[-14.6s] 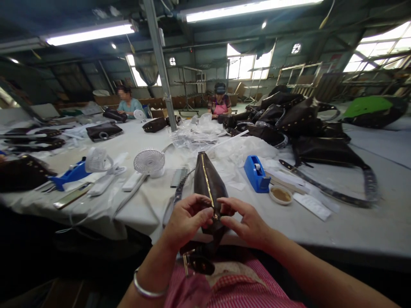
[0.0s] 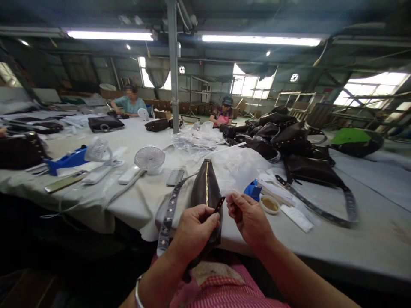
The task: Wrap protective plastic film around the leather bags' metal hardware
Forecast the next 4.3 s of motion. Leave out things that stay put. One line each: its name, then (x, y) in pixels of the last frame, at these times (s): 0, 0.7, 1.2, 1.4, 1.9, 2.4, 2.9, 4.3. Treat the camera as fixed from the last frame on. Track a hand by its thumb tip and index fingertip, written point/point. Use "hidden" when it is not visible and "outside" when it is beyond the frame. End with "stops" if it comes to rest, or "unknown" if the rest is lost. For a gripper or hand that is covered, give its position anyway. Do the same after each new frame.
dark brown leather bag with gold zipper and studded strap: (206, 197) (201, 196) (196, 196) (196, 196) (195, 198) (195, 197) (197, 196) (210, 193)
small translucent white protective film piece: (225, 201) (236, 196) (244, 195) (245, 192) (241, 191) (241, 196) (227, 197) (197, 208)
left hand: (219, 214)/(220, 222) (214, 214)/(218, 220) (214, 216)/(217, 220) (212, 217)/(217, 220) (211, 219)/(215, 224) (210, 217)/(215, 220) (202, 221)/(205, 207) (194, 217)/(196, 213)
right hand: (233, 193)/(231, 199) (224, 206)/(222, 214) (227, 202)/(223, 206) (227, 198)/(222, 200) (226, 198)/(220, 201) (224, 203)/(221, 208) (211, 212)/(209, 215) (206, 225)/(205, 230)

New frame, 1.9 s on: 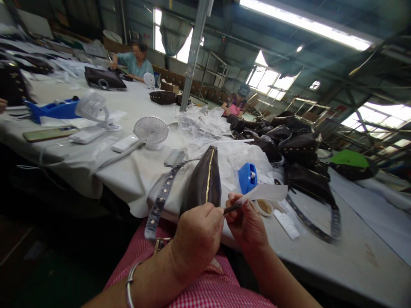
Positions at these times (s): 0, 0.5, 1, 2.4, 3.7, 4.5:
dark brown leather bag with gold zipper and studded strap: (204, 187) (204, 186) (207, 187) (222, 186) stops
small translucent white protective film piece: (262, 193) (262, 198) (242, 195) (206, 200) (212, 217) (213, 217)
left hand: (220, 215)/(222, 221) (219, 213)/(222, 217) (209, 215)/(214, 201) (204, 211)/(206, 207) (220, 220)/(206, 227) (212, 219)/(204, 227)
right hand: (242, 197)/(232, 197) (239, 202)/(232, 206) (222, 208)/(216, 211) (211, 220)/(208, 226) (216, 223)/(211, 231) (218, 218)/(214, 224)

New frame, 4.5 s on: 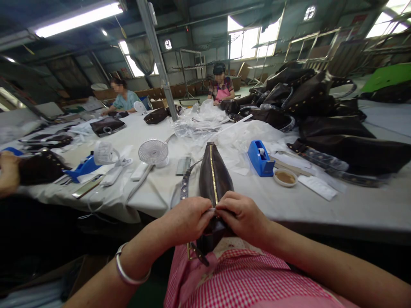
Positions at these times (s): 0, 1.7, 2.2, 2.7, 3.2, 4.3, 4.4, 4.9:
dark brown leather bag with gold zipper and studded strap: (215, 182) hidden (224, 179) (229, 179) (224, 178) (225, 183) (226, 182) (225, 176)
small translucent white protective film piece: (213, 210) hidden (226, 202) (229, 202) (232, 204) (233, 209) (233, 208) (227, 201)
short strip of clear adhesive tape: hidden hidden (273, 158) (275, 159) (235, 196) (235, 209) (235, 208) (227, 201)

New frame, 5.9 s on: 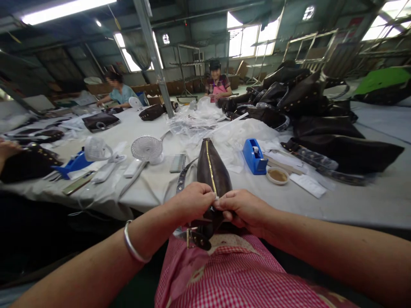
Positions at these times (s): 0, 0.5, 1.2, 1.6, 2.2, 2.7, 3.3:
small translucent white protective film piece: (216, 199) (213, 199) (210, 199) (210, 201) (212, 205) (207, 206) (199, 204)
left hand: (215, 196)/(210, 206) (212, 196)/(209, 206) (206, 205)/(204, 213) (207, 209)/(208, 213) (212, 217)/(213, 217) (207, 213)/(210, 212) (207, 200)/(206, 209)
right hand: (216, 204)/(222, 211) (217, 206)/(219, 213) (218, 202)/(213, 195) (218, 198)/(203, 197) (211, 197)/(197, 201) (215, 198)/(209, 204) (215, 200)/(213, 206)

